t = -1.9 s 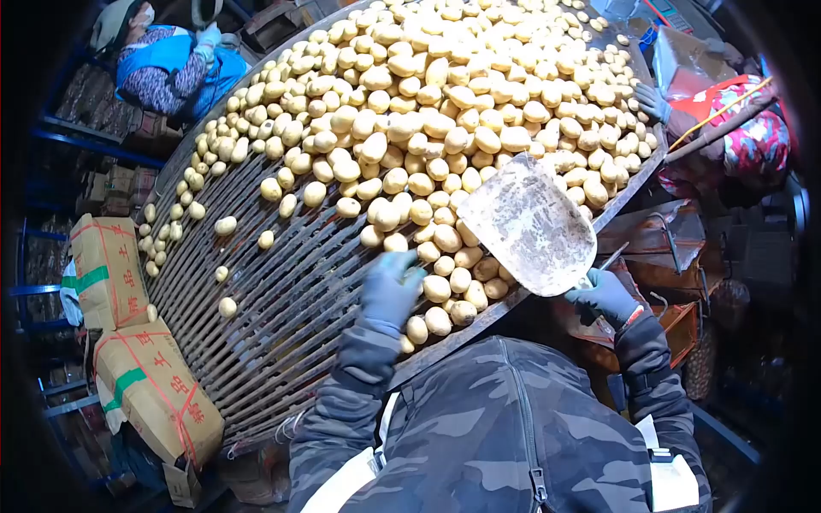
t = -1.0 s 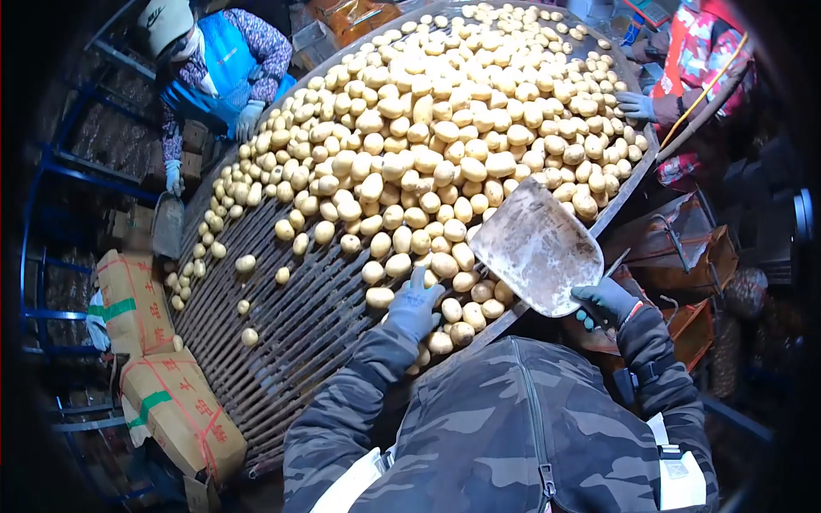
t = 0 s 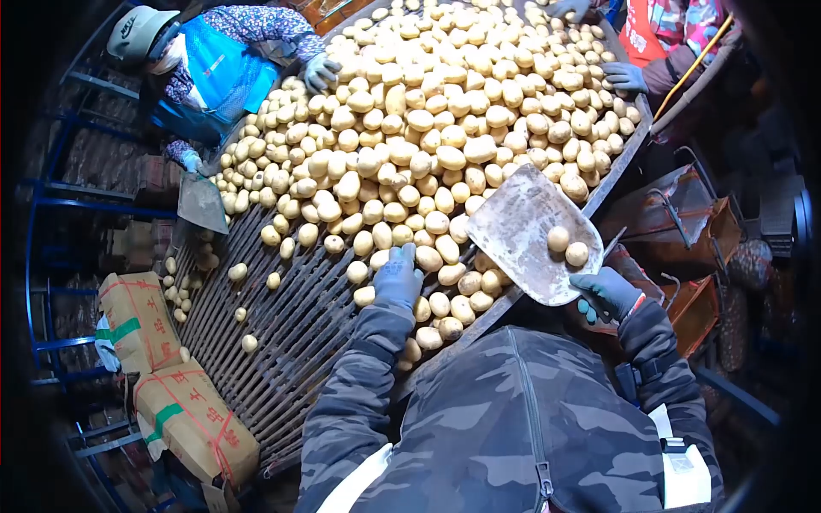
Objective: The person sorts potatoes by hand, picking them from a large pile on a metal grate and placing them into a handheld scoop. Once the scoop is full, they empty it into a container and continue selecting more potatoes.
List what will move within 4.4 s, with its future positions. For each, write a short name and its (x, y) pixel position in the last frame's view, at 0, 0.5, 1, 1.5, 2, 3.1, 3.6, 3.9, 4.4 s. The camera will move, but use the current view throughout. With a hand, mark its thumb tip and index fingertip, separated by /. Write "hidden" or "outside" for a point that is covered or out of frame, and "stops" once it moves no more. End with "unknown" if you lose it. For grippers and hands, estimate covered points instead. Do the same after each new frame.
metal scoop: (536, 236) (525, 241) (529, 235) (535, 225) (566, 207) (565, 209) (557, 185) (603, 144) (622, 170)
round yellow potato: (558, 239) (526, 270) (533, 260) (541, 247) (569, 230) (566, 231) (559, 212) (602, 170) (621, 196)
round yellow potato: (577, 254) (541, 253) (552, 245) (555, 230) (604, 218) (601, 216) (591, 194) (636, 161) (654, 189)
oval yellow potato: hidden (518, 231) (543, 226) (545, 212) (581, 205) (580, 207) (573, 187) (619, 148) (639, 175)
small yellow potato: hidden hidden hidden (486, 216) (561, 210) (559, 211) (556, 182) (602, 144) (624, 171)
large oval yellow potato: hidden hidden hidden hidden hidden (447, 197) (540, 195) (584, 148) (607, 173)
round yellow potato: hidden hidden hidden hidden hidden hidden (549, 154) (592, 124) (620, 149)
left hand: (419, 273)/(411, 252) (422, 238)/(416, 231) (436, 248)/(423, 208) (470, 208)/(452, 190) (463, 207)/(466, 179) (455, 209)/(450, 181) (409, 186)/(395, 167) (443, 165)/(441, 155) (477, 196)/(473, 184)
right hand: (575, 280)/(573, 287) (563, 287)/(565, 302) (569, 276)/(571, 291) (581, 257)/(587, 274) (608, 241)/(606, 248) (606, 247)/(603, 251) (597, 226)/(600, 243) (637, 195)/(638, 217) (654, 221)/(651, 239)

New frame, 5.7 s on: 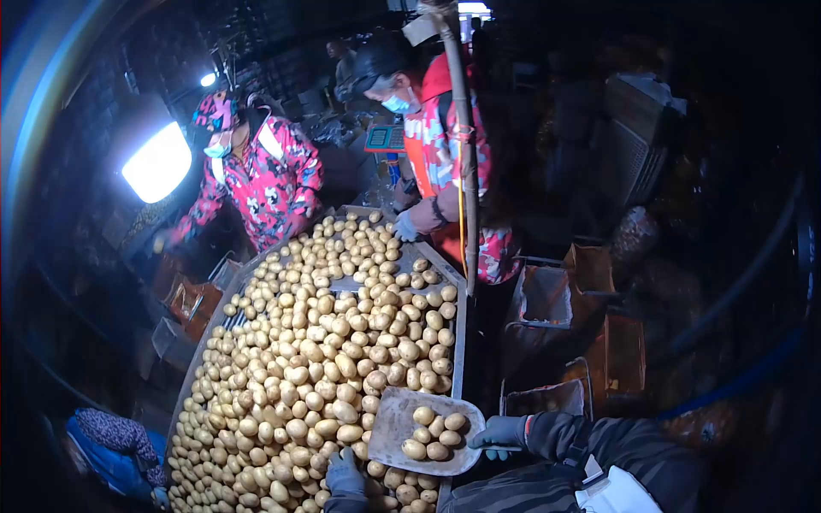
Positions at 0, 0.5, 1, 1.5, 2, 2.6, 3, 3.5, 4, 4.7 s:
metal scoop: (426, 432) (436, 435) (432, 439) (427, 438) (408, 428) (411, 437) (411, 437) (404, 424) (408, 430) (409, 438)
round yellow potato: (454, 422) (464, 424) (458, 427) (458, 428) (440, 420) (443, 429) (443, 430) (436, 416) (440, 421) (438, 426)
large oval yellow potato: (414, 449) (423, 452) (420, 456) (416, 455) (396, 444) (401, 455) (401, 454) (396, 436) (402, 444) hidden
round yellow potato: (423, 416) (434, 417) (427, 422) (427, 422) (409, 412) (412, 423) (412, 424) (408, 407) (411, 412) (407, 424)
round yellow potato: hidden hidden (358, 443) (406, 420) (388, 408) (389, 421) (390, 421) (388, 401) (391, 408) (386, 423)
left hand: (363, 467)/(348, 454) (367, 469)/(356, 460) (372, 453)/(351, 436) (320, 468)/(292, 458) (379, 497)/(354, 488) (325, 490)/(301, 483) (338, 485)/(316, 479) (370, 498)/(350, 487) (324, 491)/(314, 491) (343, 449)/(338, 442)
right hand: (468, 446)/(485, 456) (475, 449)/(491, 457) (472, 449)/(488, 458) (470, 450)/(487, 460) (451, 444)/(468, 454) (453, 450)/(473, 460) (453, 451)/(471, 461) (448, 438)/(459, 448) (454, 440)/(462, 449) (455, 445)/(467, 454)

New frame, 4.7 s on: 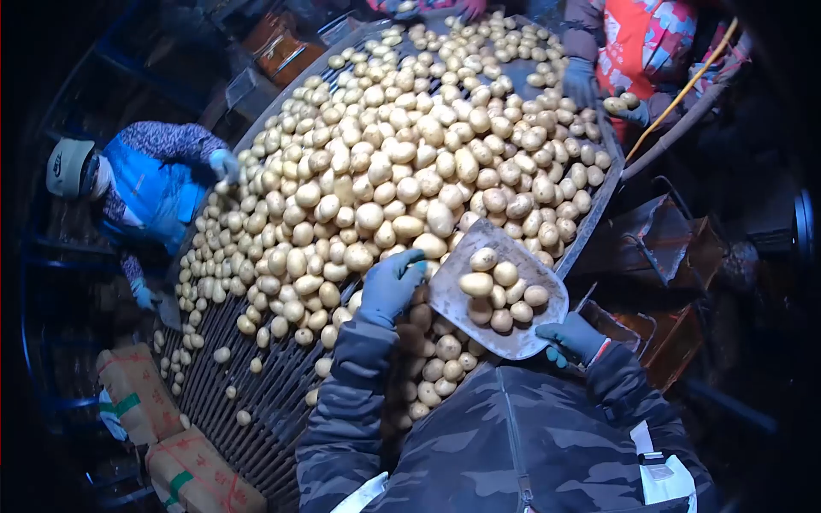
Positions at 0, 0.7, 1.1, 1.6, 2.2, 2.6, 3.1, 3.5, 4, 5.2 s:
metal scoop: (498, 290) (511, 294) (523, 298) (507, 291) (478, 271) (478, 270) (479, 271) (479, 270) (576, 212) (484, 285)
round yellow potato: (484, 259) (497, 261) (510, 263) (491, 252) (469, 239) (470, 238) (471, 237) (472, 237) (574, 169) (475, 253)
left hand: (421, 267)/(417, 255) (423, 262)/(413, 254) (425, 267)/(418, 255) (473, 300)/(464, 261) (384, 291)/(373, 272) (326, 264)/(314, 254) (343, 263)/(337, 253) (363, 259)/(345, 247) (469, 298)/(469, 289) (354, 248)/(342, 237)
right hand: (540, 330)/(543, 346) (542, 334)/(548, 352) (551, 336)/(555, 354) (539, 328)/(542, 342) (522, 312)/(523, 321) (522, 311)/(523, 320) (522, 310)/(522, 320) (525, 309)/(525, 321) (610, 267)/(606, 289) (531, 326)/(533, 338)

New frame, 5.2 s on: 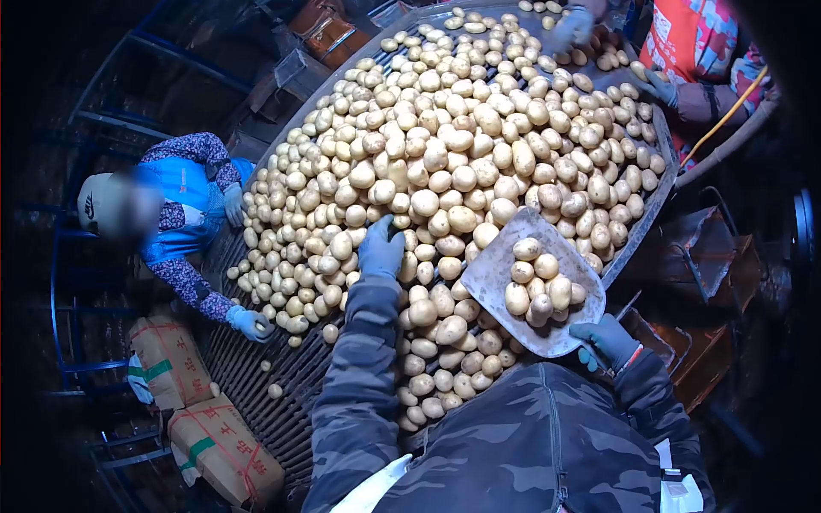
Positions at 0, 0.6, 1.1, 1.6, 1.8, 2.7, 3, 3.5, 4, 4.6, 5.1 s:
metal scoop: (534, 282) (528, 282) (529, 282) (529, 283) (527, 284) (531, 282) (525, 279) (525, 280) (526, 278) (540, 284) (576, 276)
round yellow potato: (527, 249) (521, 250) (521, 250) (521, 251) (518, 252) (518, 246) (518, 246) (519, 247) (518, 245) (523, 245) (576, 234)
oval yellow potato: hidden hidden hidden hidden hidden (500, 305) (496, 270) (497, 269) (495, 267) hidden hidden
round yellow potato: hidden hidden hidden hidden hidden hidden hidden hidden (431, 180) (517, 277) (532, 251)
left hand: (405, 233)/(394, 221) (403, 245)/(393, 221) (435, 259)/(414, 243) (439, 267)/(429, 255) (440, 262)/(429, 247) (487, 268)/(482, 246) (420, 221)/(414, 199) (428, 191)/(414, 171) (439, 191)/(422, 175) (511, 294)/(517, 259) (535, 303)/(549, 263)
right hand: (575, 329)/(575, 342) (571, 327)/(573, 341) (571, 327)/(572, 342) (570, 328)/(572, 342) (570, 327)/(571, 337) (569, 326)/(568, 335) (569, 326)/(568, 332) (569, 322)/(568, 328) (569, 322)/(572, 337) (569, 327)/(572, 344) (599, 329)/(591, 346)

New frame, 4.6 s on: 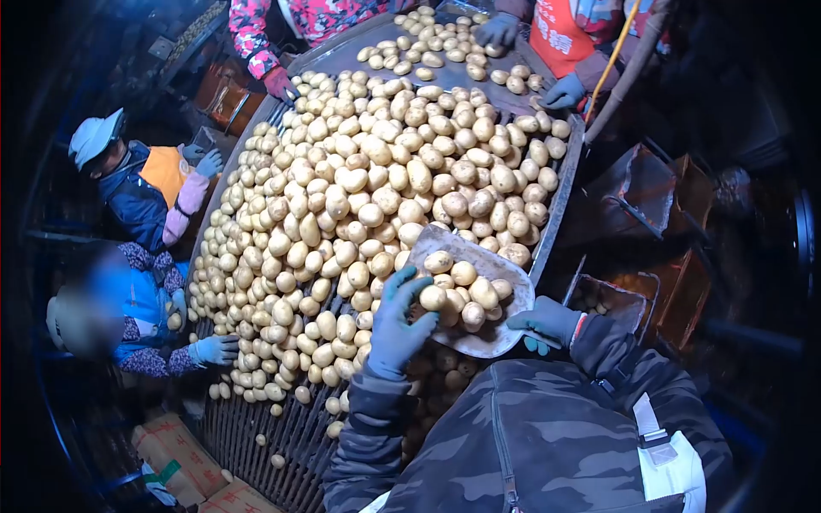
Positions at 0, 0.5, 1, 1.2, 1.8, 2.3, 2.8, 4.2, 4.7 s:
metal scoop: (467, 292) (499, 273) (583, 248) (628, 241) (682, 203) (686, 210) (660, 242) (473, 335) (427, 323)
round yellow potato: (437, 262) (485, 234) hidden hidden hidden hidden hidden hidden hidden
round yellow potato: (434, 298) (445, 266) (544, 219) (602, 201) hidden hidden hidden hidden hidden
left hand: (434, 315)/(427, 281) (455, 318)/(455, 277) (507, 291)/(508, 254) (503, 296)/(500, 262) (512, 315)/(500, 273) (510, 314)/(500, 273) (501, 313)/(491, 275) (351, 349)/(329, 337) (375, 385)/(358, 368)
right hand: (510, 323)/(519, 337) (541, 315)/(541, 332) (602, 306)/(592, 320) (635, 294)/(625, 307) (677, 221)/(669, 233) (674, 234)/(672, 241) (656, 290)/(646, 304) (518, 360)/(522, 373) (470, 369)/(474, 376)

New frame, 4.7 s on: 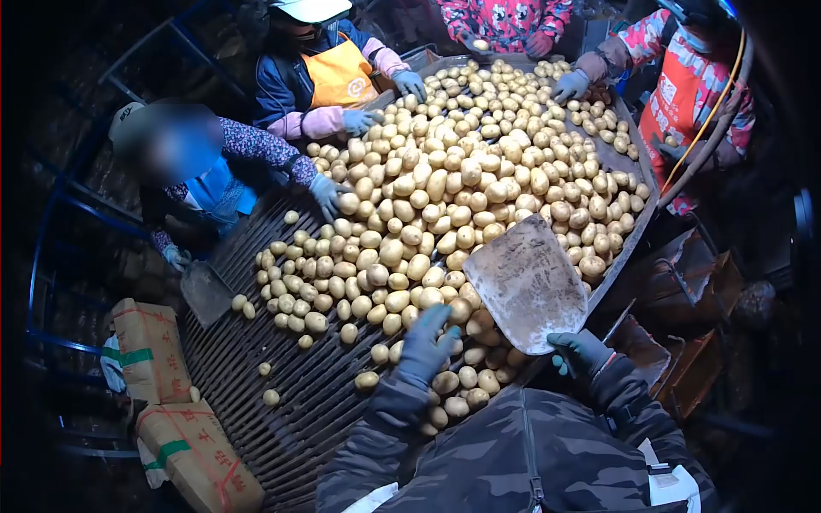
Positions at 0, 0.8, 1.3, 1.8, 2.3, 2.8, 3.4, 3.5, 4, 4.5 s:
metal scoop: (527, 283) (496, 287) (490, 305) (485, 316) (483, 312) (483, 309) (482, 307) (477, 301) (492, 281) (493, 281)
oval yellow potato: hidden hidden hidden (490, 329) (500, 311) (513, 324) (495, 330) (494, 325) (517, 299) (519, 306)
oval yellow potato: hidden hidden hidden hidden hidden hidden (349, 281) (391, 279) (500, 294) (503, 298)
left hand: (454, 331)/(447, 307) (396, 326)/(393, 316) (383, 310)/(375, 297) (378, 301)/(372, 291) (348, 299)/(344, 293) (340, 276)/(328, 273) (364, 281)/(353, 269) (399, 286)/(397, 267) (378, 258)/(371, 243) (379, 247)/(381, 228)
right hand: (551, 335)/(548, 345) (531, 330)/(530, 338) (532, 343)/(526, 344) (530, 350)/(520, 344) (528, 347)/(518, 340) (527, 342)/(521, 339) (526, 337)/(522, 338) (522, 333)/(519, 334) (531, 315)/(532, 327) (532, 316)/(532, 325)

